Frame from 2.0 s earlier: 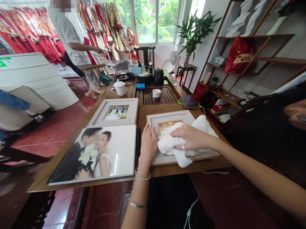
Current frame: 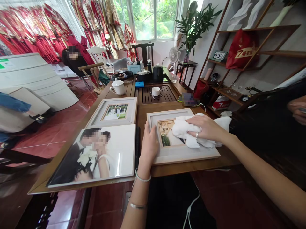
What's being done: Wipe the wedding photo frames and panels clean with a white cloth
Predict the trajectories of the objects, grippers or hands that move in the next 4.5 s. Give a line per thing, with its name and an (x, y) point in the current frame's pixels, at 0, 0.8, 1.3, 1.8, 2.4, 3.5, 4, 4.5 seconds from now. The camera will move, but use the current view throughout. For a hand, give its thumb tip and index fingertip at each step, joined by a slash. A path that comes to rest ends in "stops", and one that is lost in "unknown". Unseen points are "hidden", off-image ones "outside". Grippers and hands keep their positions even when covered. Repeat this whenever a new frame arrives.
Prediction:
white cloth: (198, 130) (191, 126) (196, 142) (192, 121) (184, 132) (173, 123) (165, 141) (186, 175)
left hand: (153, 136)/(156, 126) (153, 137)/(157, 127) (154, 136)/(159, 128) (153, 133)/(152, 123) (152, 133)/(151, 123) (152, 132)/(153, 123) (146, 123)/(141, 120) (143, 124)/(151, 123)
right hand: (188, 131)/(184, 125) (181, 131)/(171, 121) (185, 145)/(179, 138) (178, 118)/(175, 109) (169, 143)/(161, 130) (157, 116)/(157, 108) (150, 127)/(151, 116) (163, 161)/(157, 151)

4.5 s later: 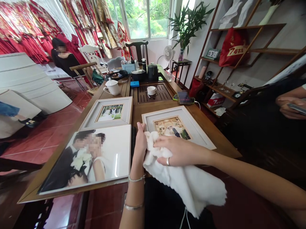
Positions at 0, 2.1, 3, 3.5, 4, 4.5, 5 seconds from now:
white cloth: (182, 173) (171, 146) (187, 126) (183, 115) (181, 110) (193, 139) (189, 138)
left hand: (138, 124)/(147, 123) (139, 122)/(144, 120) (152, 134)/(148, 120) stops
right hand: (159, 160)/(153, 151) (151, 138)/(149, 138) (187, 127)/(179, 128) (177, 114)/(172, 103) (179, 110)/(172, 102) (194, 142)/(181, 135) (182, 138)/(172, 132)

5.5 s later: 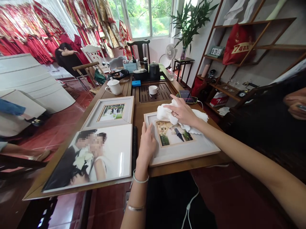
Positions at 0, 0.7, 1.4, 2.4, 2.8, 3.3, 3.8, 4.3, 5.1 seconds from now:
white cloth: (179, 118) (180, 126) (186, 144) (180, 133) (182, 151) (173, 121) (165, 121) (172, 139) (200, 154)
left hand: (151, 135)/(152, 124) (150, 135)/(152, 123) (150, 135)/(154, 123) (151, 134)/(151, 123) (151, 134)/(150, 123) (151, 134)/(150, 122) (149, 126)/(146, 118) (147, 125)/(146, 121) (151, 133)/(155, 124)
right hand: (174, 112)/(164, 107) (171, 130)/(165, 125) (180, 148)/(169, 145) (172, 140)/(162, 137) (176, 158)/(163, 156) (163, 118)/(157, 113) (154, 122)/(147, 120) (162, 147)/(156, 148) (200, 161)/(189, 164)

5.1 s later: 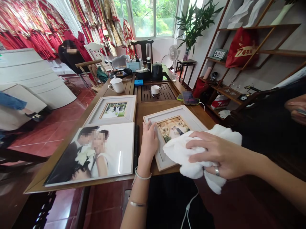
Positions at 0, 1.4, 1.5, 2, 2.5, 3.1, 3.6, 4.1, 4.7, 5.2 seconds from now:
white cloth: (202, 155) (190, 115) (191, 118) (209, 151) (189, 117) (197, 129) (200, 141) (186, 117) (193, 152) (191, 132)
right hand: (202, 162)/(191, 164) (179, 108)/(178, 106) (179, 115)/(176, 113) (204, 153)/(196, 153) (183, 114)/(177, 111) (185, 130)/(180, 127) (188, 141)/(182, 137) (175, 111)/(172, 107) (182, 160)/(172, 155) (178, 132)/(172, 127)

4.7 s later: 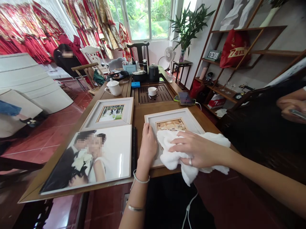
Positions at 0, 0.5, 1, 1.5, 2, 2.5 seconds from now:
white cloth: (190, 153) (189, 132) (173, 119) (193, 151) (172, 127) (174, 151)
left hand: (151, 137)/(152, 123) (151, 138)/(152, 123) (151, 138)/(152, 122) (150, 137)/(151, 123) (152, 130)/(153, 124) (144, 124)/(145, 120)
right hand: (180, 161)/(170, 156) (176, 133)/(170, 128) (159, 119)/(155, 112) (184, 154)/(173, 151) (156, 122)/(153, 112) (168, 160)/(154, 154)

